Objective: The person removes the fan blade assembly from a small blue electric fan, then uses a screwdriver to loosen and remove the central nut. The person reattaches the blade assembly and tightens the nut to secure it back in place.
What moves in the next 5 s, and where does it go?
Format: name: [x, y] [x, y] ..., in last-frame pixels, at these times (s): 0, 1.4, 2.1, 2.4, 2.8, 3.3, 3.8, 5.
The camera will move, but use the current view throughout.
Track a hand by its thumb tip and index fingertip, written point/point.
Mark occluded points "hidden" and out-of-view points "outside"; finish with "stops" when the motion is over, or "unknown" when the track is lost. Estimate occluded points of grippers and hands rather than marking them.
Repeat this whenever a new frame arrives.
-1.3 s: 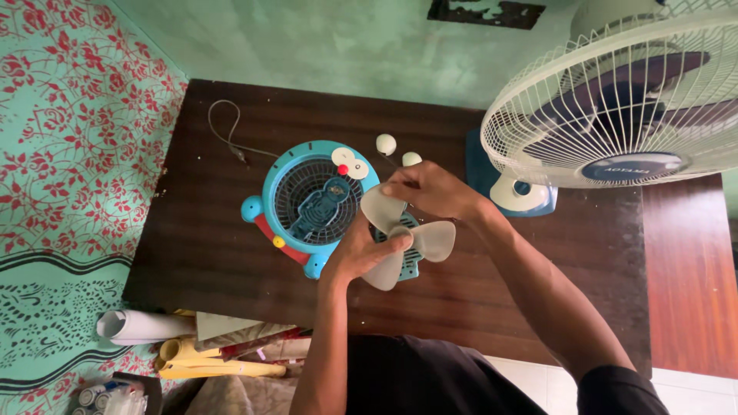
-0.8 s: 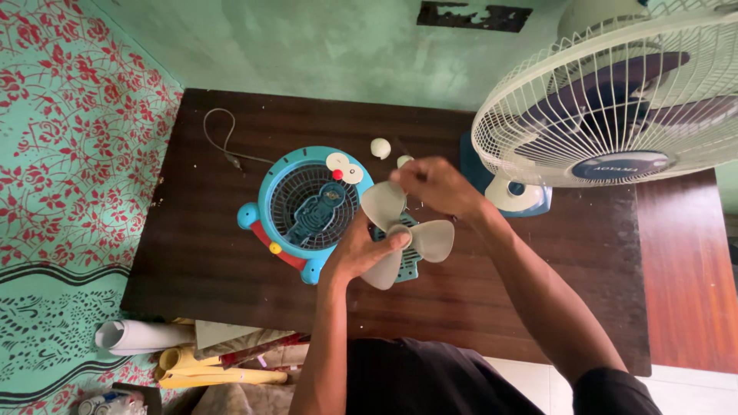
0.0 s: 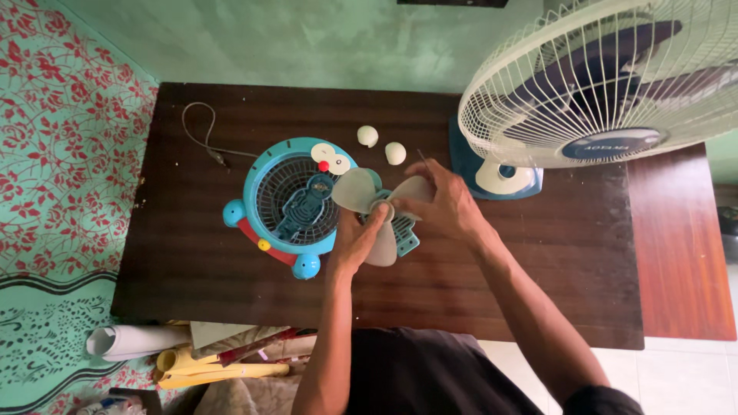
white three-blade propeller on blue motor mount: [382, 211] [371, 215] [369, 210] [366, 209] [365, 209] [374, 213] [368, 211] [374, 216]
thin screwdriver with dark handle: [431, 171] [412, 220] [416, 223] [416, 224] [416, 226] [411, 216] [417, 231] [410, 223]
left hand: [383, 206]/[372, 186] [366, 206]/[357, 189] [361, 203]/[347, 177] [358, 202]/[347, 181] [355, 203]/[348, 187] [368, 206]/[362, 189] [359, 205]/[349, 187] [368, 210]/[361, 194]
right hand: [398, 204]/[412, 174] [408, 222]/[414, 221] [407, 223]/[416, 226] [408, 225]/[412, 227] [407, 226]/[413, 230] [413, 224]/[416, 221] [411, 234]/[408, 226] [407, 227]/[409, 225]

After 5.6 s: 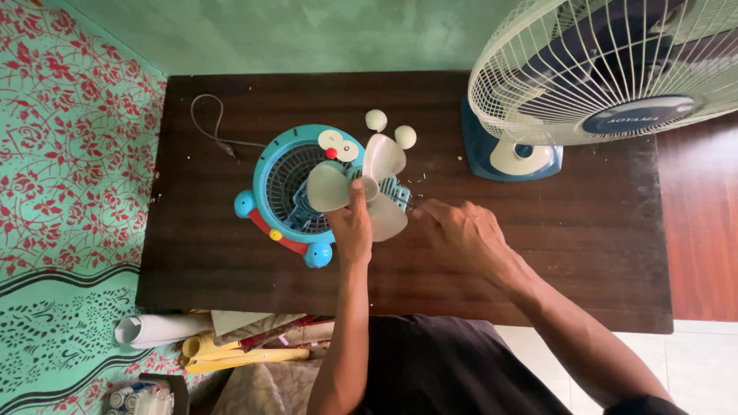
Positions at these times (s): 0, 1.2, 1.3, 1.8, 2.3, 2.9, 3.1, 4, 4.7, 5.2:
white three-blade propeller on blue motor mount: [367, 189] [362, 184] [362, 184] [364, 183] [368, 182] [369, 182] [366, 181] [368, 197] [375, 204] [378, 205]
thin screwdriver with dark handle: [421, 212] [420, 207] [420, 207] [421, 208] [401, 209] [411, 203] [418, 197] [408, 198] [414, 201] [414, 203]
left hand: [358, 181]/[351, 171] [354, 182]/[332, 174] [353, 182]/[335, 173] [354, 180]/[336, 171] [359, 184]/[349, 177] [360, 183]/[355, 176] [358, 185]/[347, 176] [356, 195]/[346, 178] [371, 200]/[348, 165] [374, 198]/[334, 155]
right hand: [424, 218]/[418, 210] [424, 215]/[419, 211] [427, 218]/[420, 211] [424, 216]/[423, 212] [399, 211]/[408, 218] [405, 205]/[420, 213] [413, 199]/[419, 200] [404, 200]/[416, 210] [411, 207]/[427, 211] [415, 209]/[428, 212]

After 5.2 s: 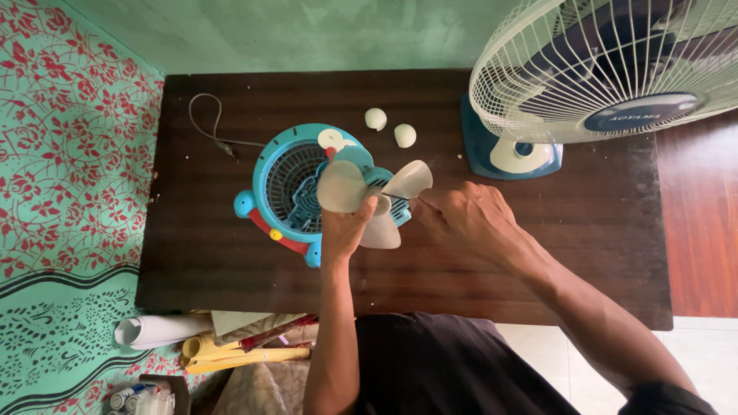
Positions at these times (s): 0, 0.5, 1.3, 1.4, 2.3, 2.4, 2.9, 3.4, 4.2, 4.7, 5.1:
white three-blade propeller on blue motor mount: [378, 203] [376, 198] [372, 194] [375, 192] [393, 171] [386, 171] [332, 102] [333, 105] [361, 152] [358, 158] [338, 140]
blue cartoon fan housing with cord: [309, 187] [309, 187] [309, 187] [309, 187] [309, 187] [309, 187] [302, 186] [331, 178] [357, 194] [326, 174] [341, 190]
thin screwdriver with dark handle: [415, 201] [422, 196] [449, 164] [442, 164] [440, 218] [428, 221] [356, 180] [347, 176] [370, 209] [370, 210] [348, 202]
left hand: [375, 196]/[334, 153] [371, 192]/[334, 151] [363, 186]/[356, 171] [366, 187]/[358, 172] [373, 164]/[375, 151] [373, 164]/[369, 152] [195, 185]/[190, 174] [257, 211]/[271, 210] [297, 204]/[304, 196] [215, 182]/[227, 185] [285, 207]/[283, 197]
right hand: [416, 207]/[429, 210] [418, 206]/[428, 214] [423, 168]/[419, 164] [418, 175]/[417, 170] [424, 172]/[411, 181] [413, 177]/[398, 178] [351, 90]/[333, 115] [352, 99]/[337, 123] [373, 153]/[360, 173] [364, 163]/[364, 162] [346, 145]/[338, 151]

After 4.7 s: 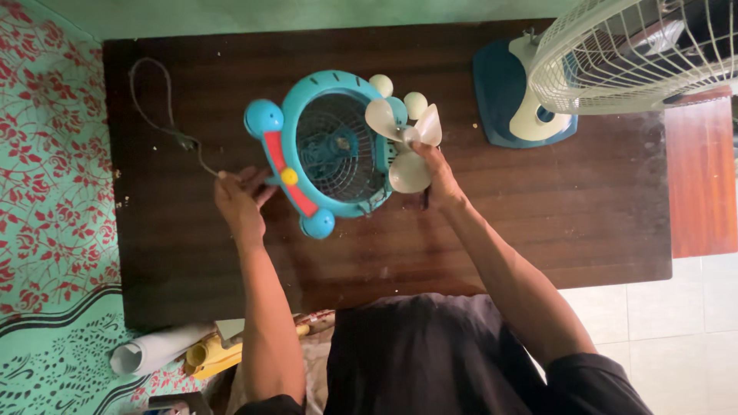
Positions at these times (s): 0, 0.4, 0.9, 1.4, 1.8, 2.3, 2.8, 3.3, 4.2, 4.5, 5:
white three-blade propeller on blue motor mount: [406, 137] [389, 120] [383, 122] [390, 119] [398, 128] [382, 132] [401, 114] [395, 120] [427, 91] [407, 107] [380, 143]
blue cartoon fan housing with cord: [332, 148] [352, 165] [330, 165] [334, 168] [352, 160] [323, 154] [357, 157] [352, 155] [360, 150] [349, 154] [325, 182]
thin screwdriver with dark handle: [426, 197] [407, 193] hidden hidden hidden [408, 186] hidden hidden [422, 165] hidden hidden
left hand: [225, 179]/[240, 180] [314, 198]/[307, 186] [287, 220]/[263, 209] [307, 217]/[302, 206] [297, 224]/[289, 236] [270, 182]/[274, 170] [320, 217]/[322, 218] [321, 199]/[322, 195] [322, 202]/[317, 187] [317, 208]/[318, 208] [302, 230]/[299, 216]
right hand: [419, 144]/[408, 141] [406, 127]/[385, 132] [397, 132]/[386, 128] [401, 126]/[383, 121] [407, 134]/[399, 120] [391, 137]/[383, 123] [412, 121]/[396, 116] [407, 126]/[391, 124] [449, 87]/[417, 110] [429, 104]/[398, 113] [392, 149]/[373, 155]

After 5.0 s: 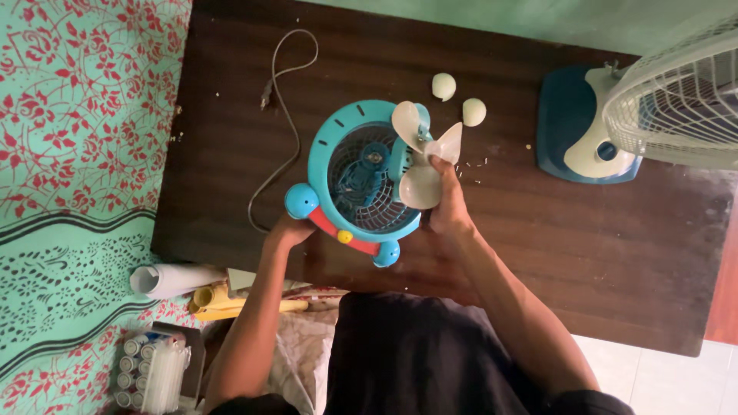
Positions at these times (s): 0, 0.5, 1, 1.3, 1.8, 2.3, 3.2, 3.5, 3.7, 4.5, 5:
white three-blade propeller on blue motor mount: [427, 151] [429, 151] [423, 151] [429, 156] [427, 167] [448, 170] [435, 169] [433, 168] [430, 170] [419, 171] [416, 166]
blue cartoon fan housing with cord: [362, 175] [383, 178] [383, 171] [374, 178] [385, 182] [382, 176] [364, 177] [365, 191] stops
thin screwdriver with dark handle: hidden hidden hidden hidden [456, 222] [452, 230] [448, 222] [447, 219] stops
left hand: [328, 214]/[330, 200] [334, 218]/[343, 212] [338, 213]/[338, 205] [294, 173]/[305, 166] [357, 202]/[313, 168] [382, 200]/[384, 202] [366, 196]/[369, 196] [384, 206]/[382, 216] [379, 209]/[378, 211] [373, 220]/[378, 192] [362, 206]/[360, 191]
right hand: [437, 160]/[417, 162] [439, 159]/[421, 155] [433, 161]/[424, 152] [438, 163]/[430, 155] [440, 171]/[434, 167] [459, 177]/[443, 177] [442, 175]/[435, 164] [439, 176]/[435, 163] [436, 176]/[432, 161] [424, 179]/[420, 168] [422, 171]/[419, 162]

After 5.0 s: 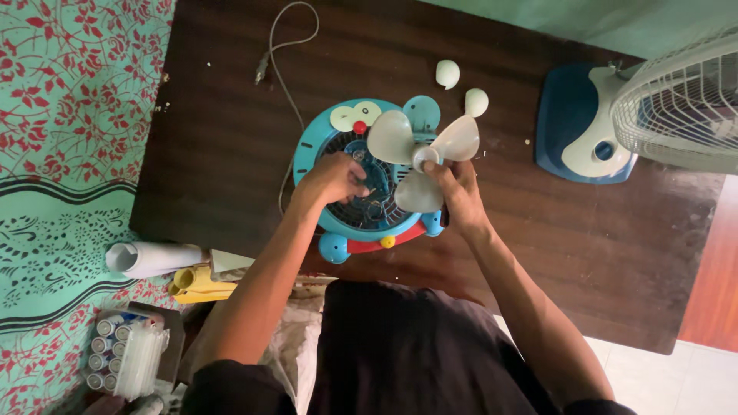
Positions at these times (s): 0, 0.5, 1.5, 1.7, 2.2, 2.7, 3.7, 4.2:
white three-blade propeller on blue motor mount: [424, 158] [408, 153] [432, 154] [439, 160] [437, 170] [347, 176] [317, 219] [324, 213]
thin screwdriver with dark handle: [445, 216] [447, 206] [451, 211] [456, 216] [459, 222] hidden hidden hidden
left hand: [362, 194]/[360, 179] [350, 161]/[357, 157] [360, 175]/[360, 174] [362, 181]/[364, 176] [364, 156]/[365, 147] [373, 185]/[274, 130] [309, 211]/[251, 170] [314, 201]/[267, 144]
right hand: [430, 165]/[427, 154] [419, 156]/[416, 169] [441, 162]/[431, 166] [449, 168]/[439, 164] [442, 180]/[438, 166] [366, 208]/[381, 157] [396, 172]/[383, 163] [357, 186]/[351, 184]

